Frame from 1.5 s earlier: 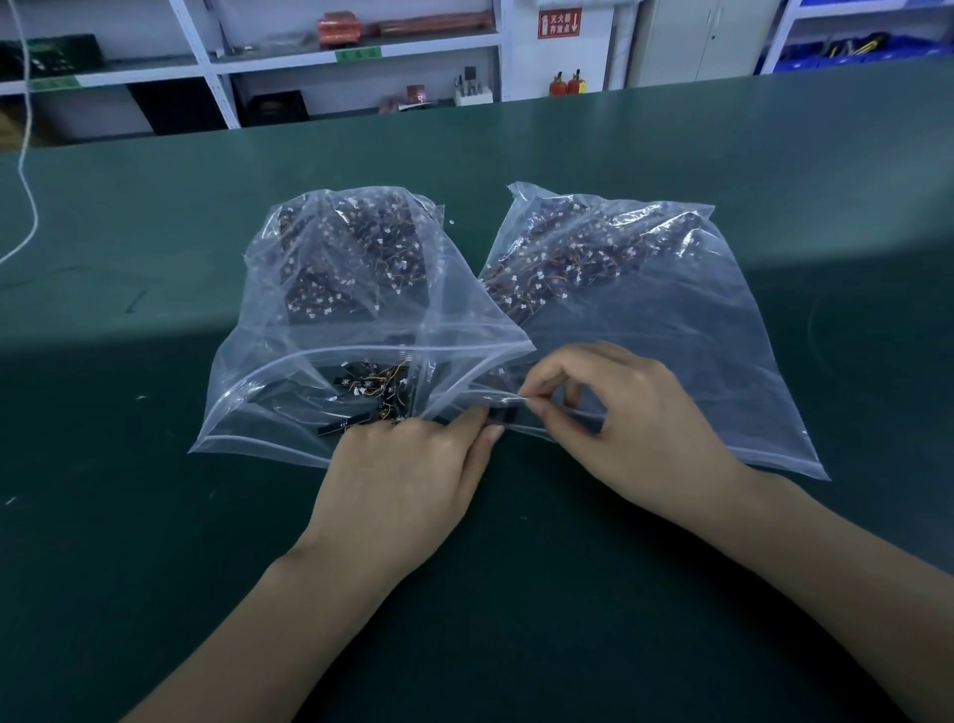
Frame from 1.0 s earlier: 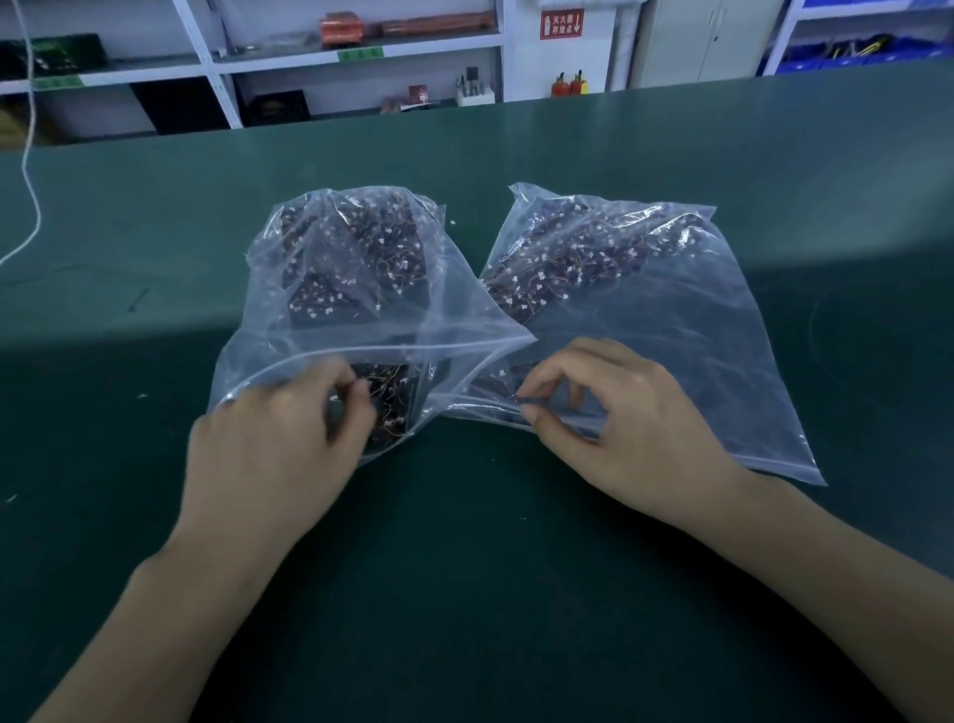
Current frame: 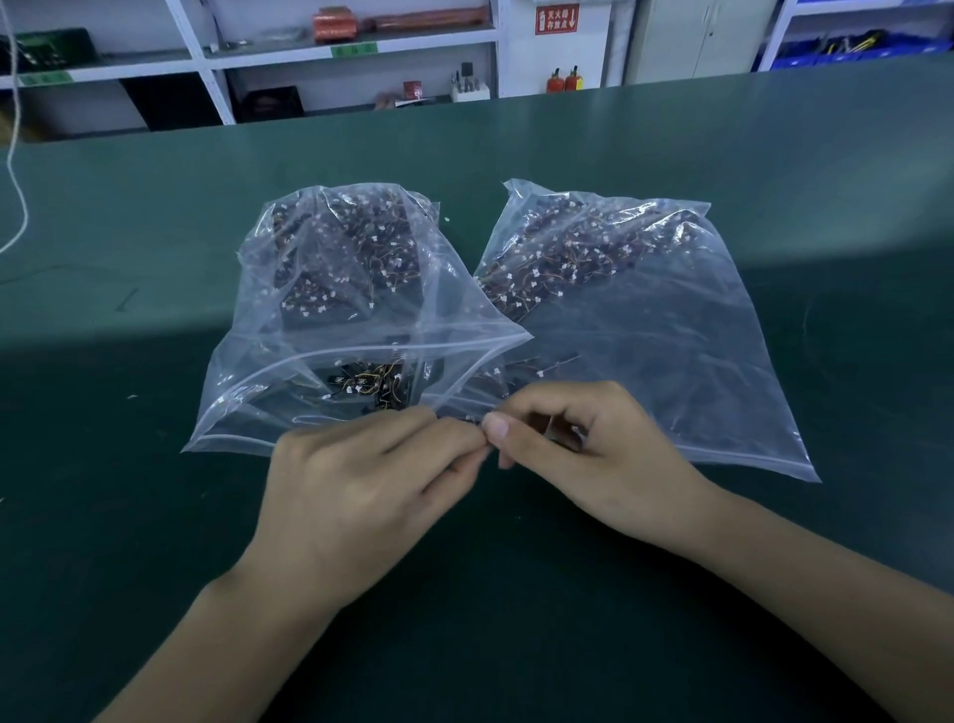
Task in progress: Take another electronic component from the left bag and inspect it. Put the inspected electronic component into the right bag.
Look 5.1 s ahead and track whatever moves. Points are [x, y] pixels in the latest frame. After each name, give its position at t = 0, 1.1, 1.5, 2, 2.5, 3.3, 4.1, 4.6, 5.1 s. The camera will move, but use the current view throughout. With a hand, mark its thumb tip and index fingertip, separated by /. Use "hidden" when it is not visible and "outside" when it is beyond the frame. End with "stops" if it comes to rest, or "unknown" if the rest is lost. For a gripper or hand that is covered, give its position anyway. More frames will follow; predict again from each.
small black circuit board with orange wire: [483, 425] [484, 413] [486, 416] [487, 413] [496, 412] [510, 402] hidden hidden hidden
left hand: [460, 419]/[462, 442] [461, 415]/[470, 441] [464, 416]/[470, 445] [466, 418]/[474, 446] [467, 420]/[467, 417] [463, 446]/[471, 444] [390, 387]/[362, 386] [386, 402]/[374, 408] [378, 392]/[371, 407]
right hand: [494, 424]/[499, 461] [503, 419]/[501, 435] [504, 416]/[503, 433] [506, 416]/[501, 431] [544, 417]/[527, 393] [546, 391]/[541, 383] [536, 408]/[534, 393] stops

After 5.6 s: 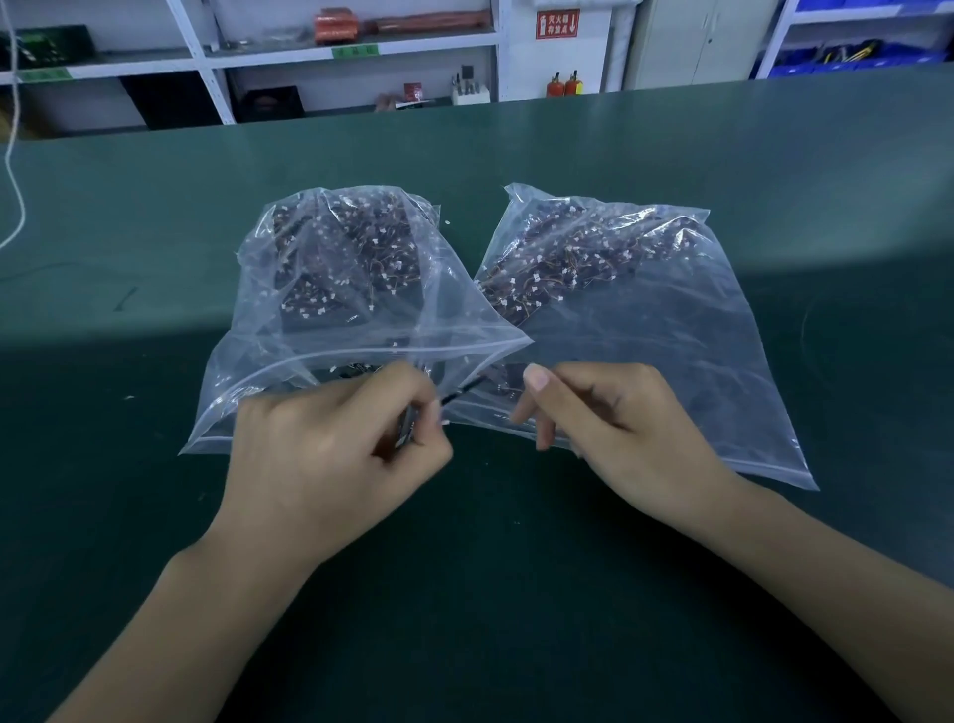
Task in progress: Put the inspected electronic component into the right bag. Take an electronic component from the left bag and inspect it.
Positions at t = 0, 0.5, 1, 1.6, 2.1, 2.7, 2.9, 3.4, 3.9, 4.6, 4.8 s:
small black circuit board with orange wire: [452, 395] [500, 401] [490, 412] [499, 404] [498, 411] [502, 401] [492, 386] [502, 400] [501, 406] hidden hidden
left hand: [405, 389]/[404, 416] [463, 398]/[451, 398] [466, 405]/[459, 434] [475, 406]/[470, 424] [473, 411]/[469, 434] [474, 403]/[469, 414] [458, 386]/[450, 390] [465, 395]/[460, 400] [485, 403]/[451, 433] [389, 407]/[367, 417] [399, 403]/[382, 396]
right hand: [531, 373]/[520, 427] [520, 382]/[525, 417] [509, 404]/[513, 433] [516, 397]/[517, 421] [512, 408]/[520, 431] [518, 396]/[520, 416] [515, 428]/[511, 375] [559, 392]/[538, 380] [552, 403]/[533, 389] [550, 414]/[528, 399] [549, 415]/[527, 400]

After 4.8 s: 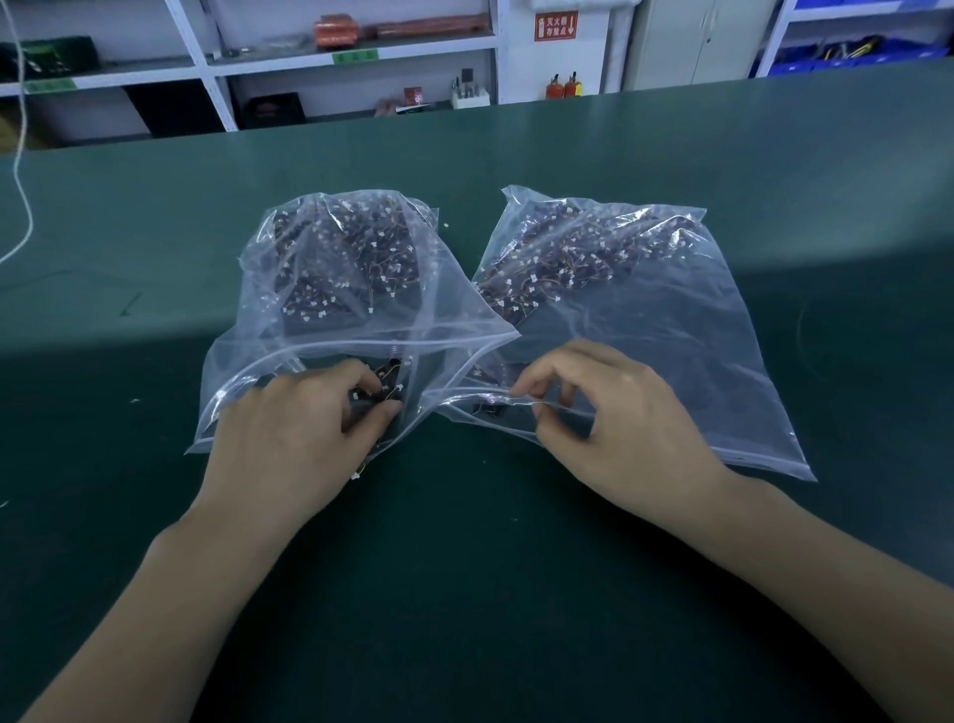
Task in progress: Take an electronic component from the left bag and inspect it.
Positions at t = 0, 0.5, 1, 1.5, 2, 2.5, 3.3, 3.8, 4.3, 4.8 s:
small black circuit board with orange wire: [380, 394] [418, 376] [508, 416] [496, 399] [490, 410] [491, 407] [489, 408] [494, 397] [507, 399] [499, 398]
left hand: [399, 403]/[382, 396] [402, 378]/[405, 387] [487, 413]/[496, 413] [462, 399]/[454, 424] [465, 405]/[455, 438] [466, 404]/[460, 435] [464, 406]/[457, 436] [465, 396]/[462, 409] [471, 407]/[474, 404] [459, 436]/[482, 424]
right hand: [546, 413]/[523, 398] [526, 427]/[516, 398] [511, 395]/[506, 432] [519, 387]/[511, 411] [509, 408]/[508, 422] [512, 405]/[511, 423] [506, 406]/[508, 420] [509, 405]/[507, 412] [550, 395]/[533, 375] [547, 399]/[530, 381]

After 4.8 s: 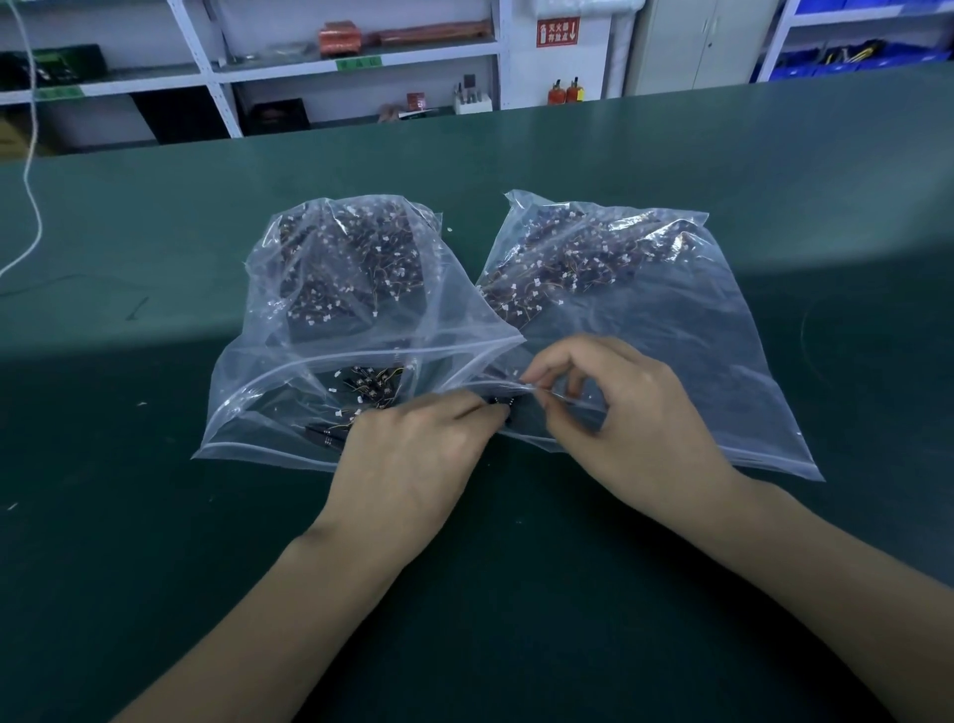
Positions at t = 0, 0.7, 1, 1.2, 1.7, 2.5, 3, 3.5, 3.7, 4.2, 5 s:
small black circuit board with orange wire: hidden hidden hidden hidden [433, 382] [486, 402] [495, 402] [495, 408] [496, 408] [496, 410] [509, 406]
left hand: [463, 439]/[486, 427] [395, 394]/[370, 390] [391, 404]/[367, 380] [381, 397]/[373, 392] [414, 379]/[406, 393] [488, 411]/[463, 400] [473, 404]/[472, 433] [474, 409]/[468, 442] [476, 408]/[469, 442] [474, 410]/[468, 444] [480, 388]/[466, 415]
right hand: [550, 402]/[533, 384] [548, 416]/[530, 397] [531, 428]/[524, 400] [518, 433]/[519, 400] [523, 419]/[519, 401] [518, 401]/[508, 413] [515, 403]/[506, 418] [513, 407]/[508, 424] [514, 404]/[510, 423] [515, 407]/[513, 428] [555, 408]/[535, 389]

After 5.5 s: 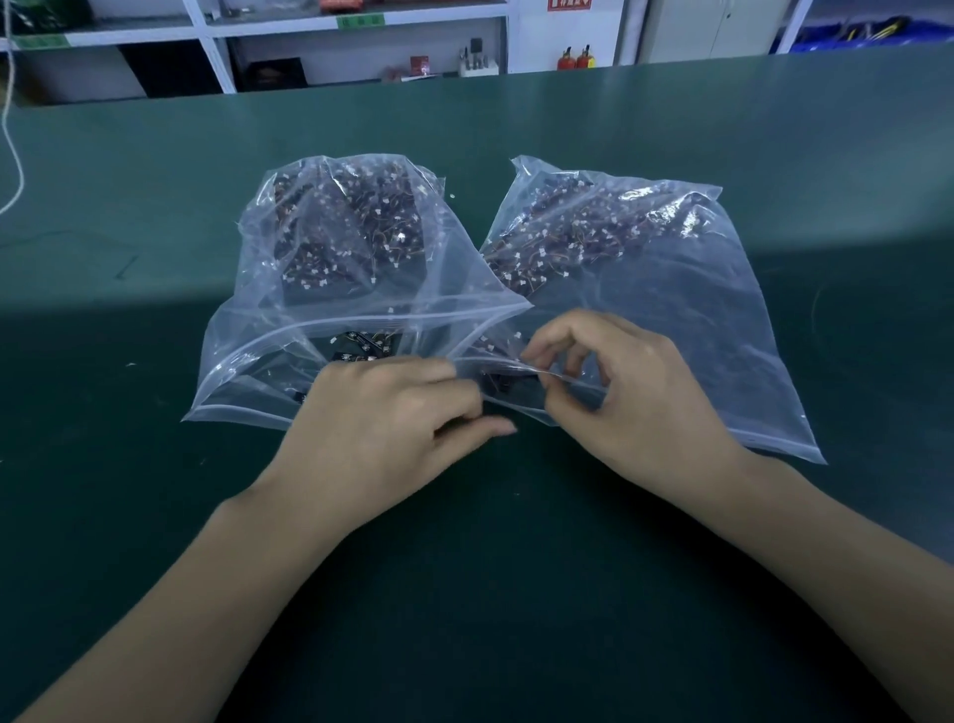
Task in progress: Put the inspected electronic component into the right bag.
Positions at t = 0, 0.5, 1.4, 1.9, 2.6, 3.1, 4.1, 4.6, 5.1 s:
left hand: [505, 410]/[457, 421] [486, 429]/[479, 434] [479, 371]/[483, 382] [483, 372]/[474, 388] [483, 372]/[477, 405] [481, 380]/[476, 412] [473, 363]/[476, 354] [479, 380]/[479, 377] [476, 395]/[493, 392]
right hand: [552, 388]/[533, 364] [538, 403]/[525, 370] [514, 375]/[507, 419] [535, 359]/[527, 386] [523, 373]/[523, 391] [519, 373]/[526, 397] [516, 392]/[514, 342] [568, 369]/[539, 355] [561, 376]/[534, 361]

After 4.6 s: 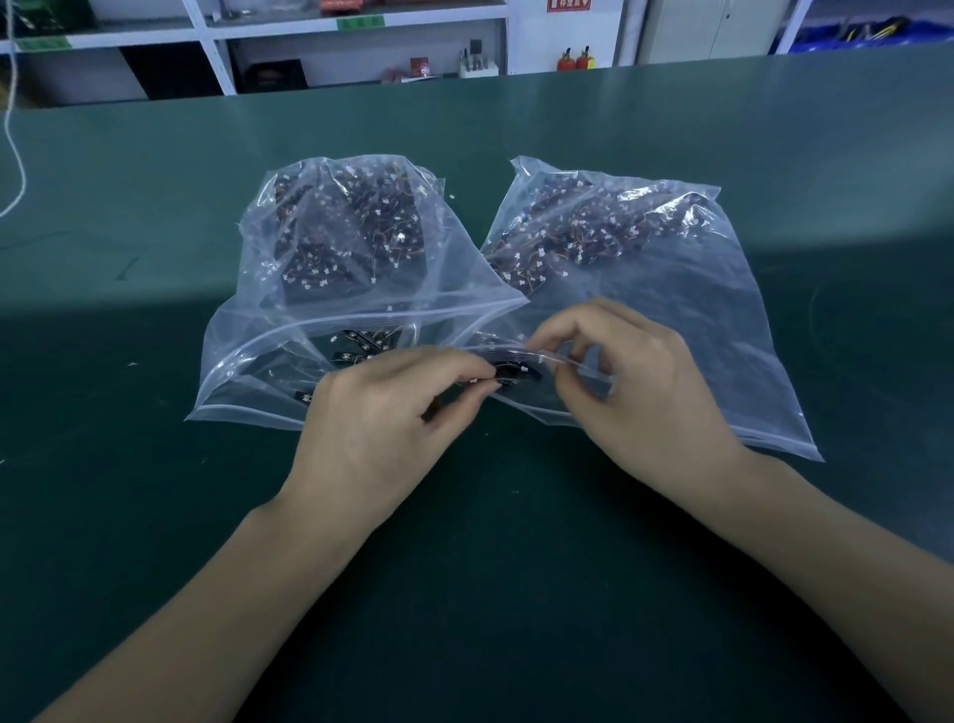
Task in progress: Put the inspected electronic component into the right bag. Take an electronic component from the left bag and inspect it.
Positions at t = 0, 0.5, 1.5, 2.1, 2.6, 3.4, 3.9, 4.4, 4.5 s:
small black circuit board with orange wire: hidden hidden [362, 361] [457, 354] [481, 355] [479, 385] [501, 364] [493, 351] [494, 353]
left hand: [479, 378]/[479, 376] [476, 394]/[493, 391] [377, 358]/[361, 357] [433, 340]/[431, 357] [468, 359]/[462, 358] [491, 395]/[483, 349] [471, 367]/[473, 391] [452, 355]/[457, 326] [449, 354]/[457, 327]
right hand: [568, 368]/[539, 353] [561, 374]/[533, 360] [528, 411]/[518, 365] [510, 420]/[510, 362] [508, 390]/[506, 373] [507, 385]/[501, 391] [520, 362]/[516, 375] [516, 360]/[538, 367] [515, 357]/[527, 385]

